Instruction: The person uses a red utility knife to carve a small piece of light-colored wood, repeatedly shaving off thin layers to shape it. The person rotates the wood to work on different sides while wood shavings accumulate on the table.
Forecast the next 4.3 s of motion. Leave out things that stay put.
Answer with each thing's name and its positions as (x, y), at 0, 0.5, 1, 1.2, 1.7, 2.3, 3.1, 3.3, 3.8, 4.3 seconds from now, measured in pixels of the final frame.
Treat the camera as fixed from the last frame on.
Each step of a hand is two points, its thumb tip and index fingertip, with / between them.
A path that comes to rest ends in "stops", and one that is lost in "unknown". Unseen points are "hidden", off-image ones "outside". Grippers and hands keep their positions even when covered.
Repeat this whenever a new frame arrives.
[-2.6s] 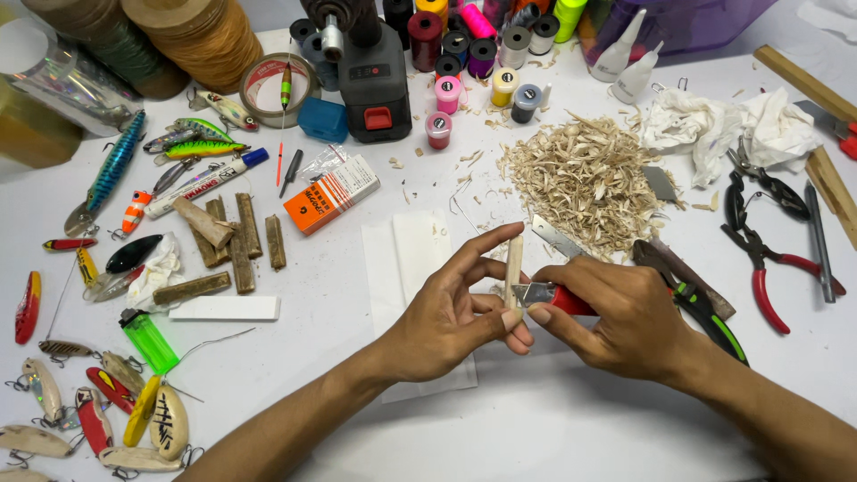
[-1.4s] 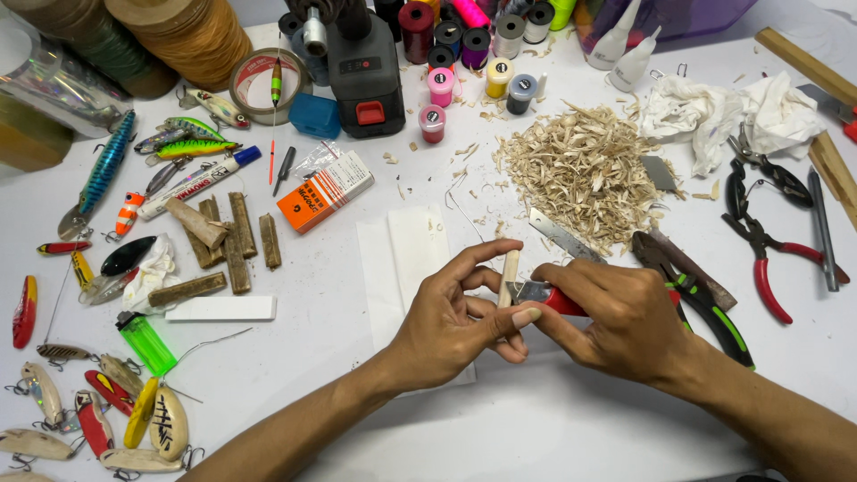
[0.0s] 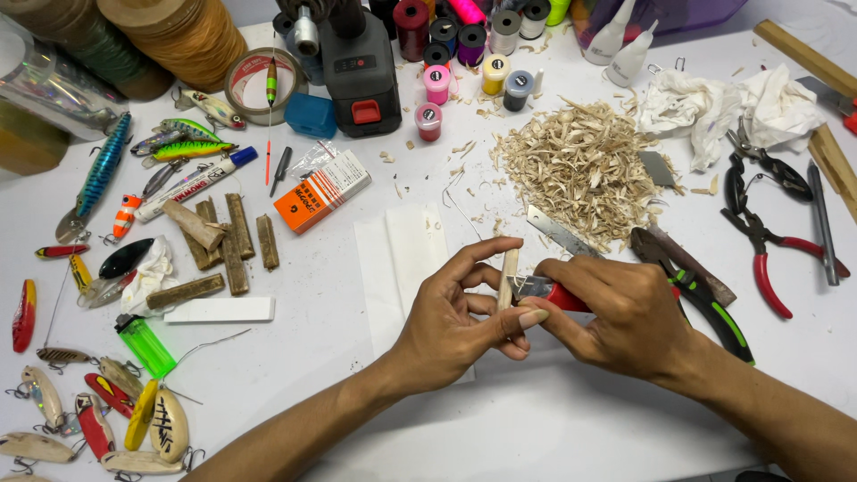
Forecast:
small light-colored wood piece: (506, 285) (506, 293) (500, 300) (499, 299) (506, 278) (483, 263) (496, 265) (503, 249) (521, 211) (487, 215)
red utility knife: (564, 296) (564, 297) (565, 296) (564, 295) (596, 277) (591, 279) (599, 280) (602, 259) (621, 205) (588, 188)
left hand: (536, 317)/(523, 241) (534, 315)/(524, 251) (533, 313)/(521, 257) (532, 309)/(521, 256) (529, 322)/(517, 237) (489, 289)/(495, 212) (498, 278)/(489, 259) (475, 270)/(470, 240) (366, 252)/(363, 248) (417, 184)/(466, 213)
right hand: (529, 302)/(544, 277) (526, 304)/(544, 280) (525, 302)/(545, 277) (526, 299)/(545, 274) (565, 277)/(569, 254) (555, 284)/(562, 250) (537, 278)/(530, 268) (544, 258)/(537, 244) (564, 198)/(554, 203) (531, 190)/(520, 192)

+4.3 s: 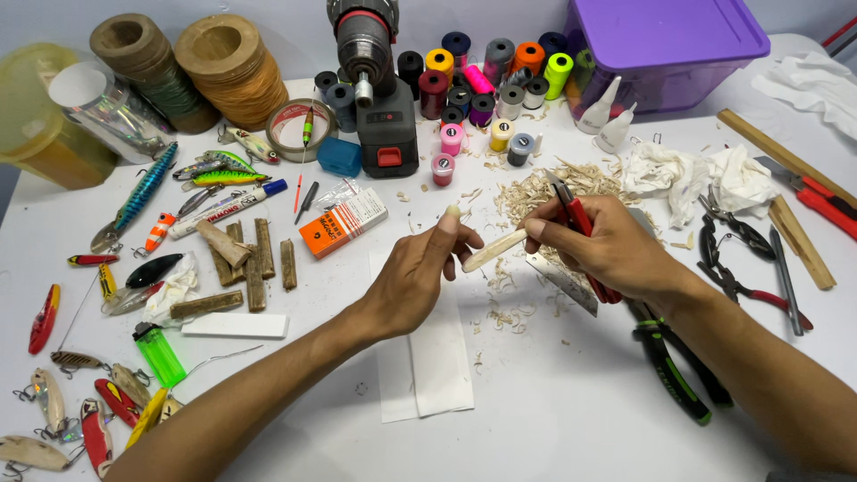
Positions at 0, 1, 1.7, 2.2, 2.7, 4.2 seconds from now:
small light-colored wood piece: (495, 249) (523, 241) (508, 255) (523, 267) (521, 273) (519, 274)
red utility knife: (583, 230) (604, 234) (594, 249) (603, 252) (596, 255) (594, 256)
left hand: (442, 214)/(478, 245) (502, 256)/(509, 247) (477, 245)/(504, 276) (508, 288)/(519, 281) (507, 308)/(512, 286) (507, 304)/(507, 269)
right hand: (535, 229)/(525, 231) (561, 217)/(540, 220) (543, 240)/(527, 232) (552, 247)/(534, 231) (546, 257)/(528, 237) (541, 261)/(532, 238)

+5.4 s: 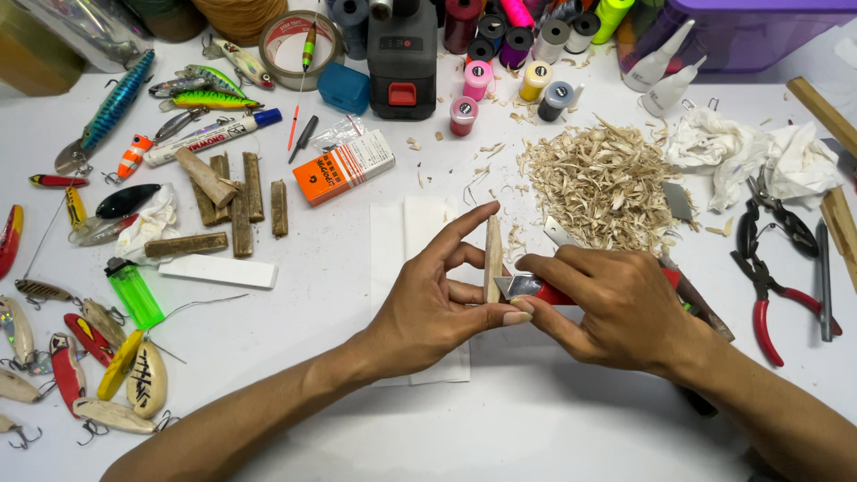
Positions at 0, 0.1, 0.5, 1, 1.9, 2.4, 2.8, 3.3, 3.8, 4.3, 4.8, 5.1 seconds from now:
left hand: (520, 315)/(492, 203) (520, 316)/(493, 203) (517, 315)/(498, 210) (518, 319)/(501, 207) (523, 320)/(502, 207) (522, 319)/(506, 215) (520, 317)/(504, 217) (516, 314)/(498, 217) (517, 310)/(496, 212) (517, 312)/(499, 210) (520, 319)/(503, 212) (519, 318)/(508, 217)
right hand: (523, 298)/(524, 271) (522, 297)/(524, 270) (518, 298)/(523, 271) (518, 302)/(528, 277) (521, 301)/(533, 276) (517, 299)/(530, 281) (515, 297)/(529, 281) (511, 296)/(528, 284) (508, 290)/(525, 274) (515, 293)/(531, 277) (519, 301)/(536, 284) (516, 300)/(536, 285)

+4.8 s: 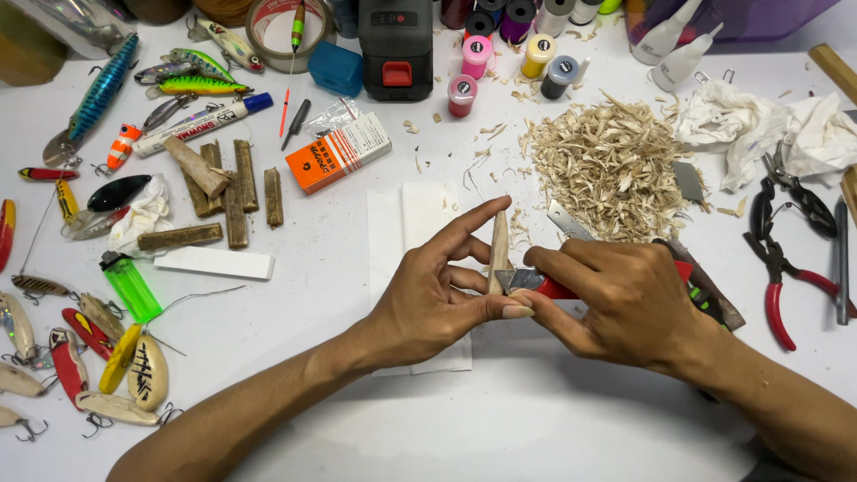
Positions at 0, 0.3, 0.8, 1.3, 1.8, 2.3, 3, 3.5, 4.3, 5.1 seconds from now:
left hand: (522, 311)/(504, 197) (521, 309)/(509, 203) (525, 314)/(508, 200) (525, 315)/(515, 213) (522, 310)/(512, 217) (524, 306)/(504, 196) (525, 309)/(511, 205) (525, 303)/(518, 224) stops

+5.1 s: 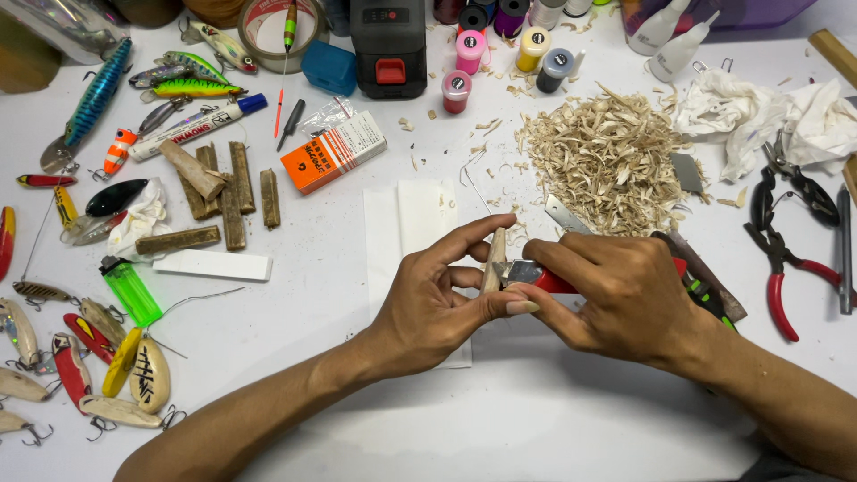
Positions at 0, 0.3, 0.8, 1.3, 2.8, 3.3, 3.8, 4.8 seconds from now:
red utility knife: (560, 281) (560, 285) (559, 283) (560, 285) (560, 289) (560, 288) (560, 287) (572, 242)
right hand: (517, 284)/(539, 264) (517, 291)/(536, 272) (513, 286)/(538, 268) (515, 290)/(535, 270) (517, 294)/(537, 272) (516, 291)/(539, 270) (516, 290)/(540, 272) (558, 248)/(549, 183)

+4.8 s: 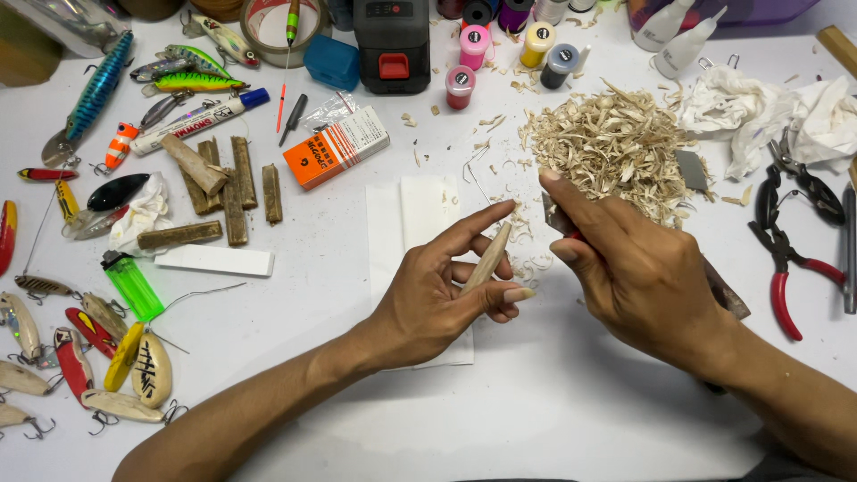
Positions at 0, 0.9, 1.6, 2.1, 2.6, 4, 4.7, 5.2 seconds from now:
small light-colored wood piece: (487, 260) (506, 268) (491, 273) (511, 277) (467, 275) (453, 268) (463, 280) (463, 268)
red utility knife: (576, 238) (608, 247) (596, 273) (604, 310) (591, 312) (563, 296) (561, 298) (568, 300)
left hand: (520, 295)/(514, 203) (490, 319)/(487, 243) (445, 287)/(452, 269) (492, 321)/(488, 268) (489, 297)/(493, 285) (484, 291)/(475, 272) (485, 298)/(471, 292) (466, 277)/(498, 282)
right hand: (562, 245)/(554, 179) (549, 245)/(558, 273) (544, 258)/(526, 257) (552, 292)/(553, 286) (556, 298)/(534, 302) (543, 316)/(532, 262) (538, 315)/(533, 261) (544, 315)/(542, 267)

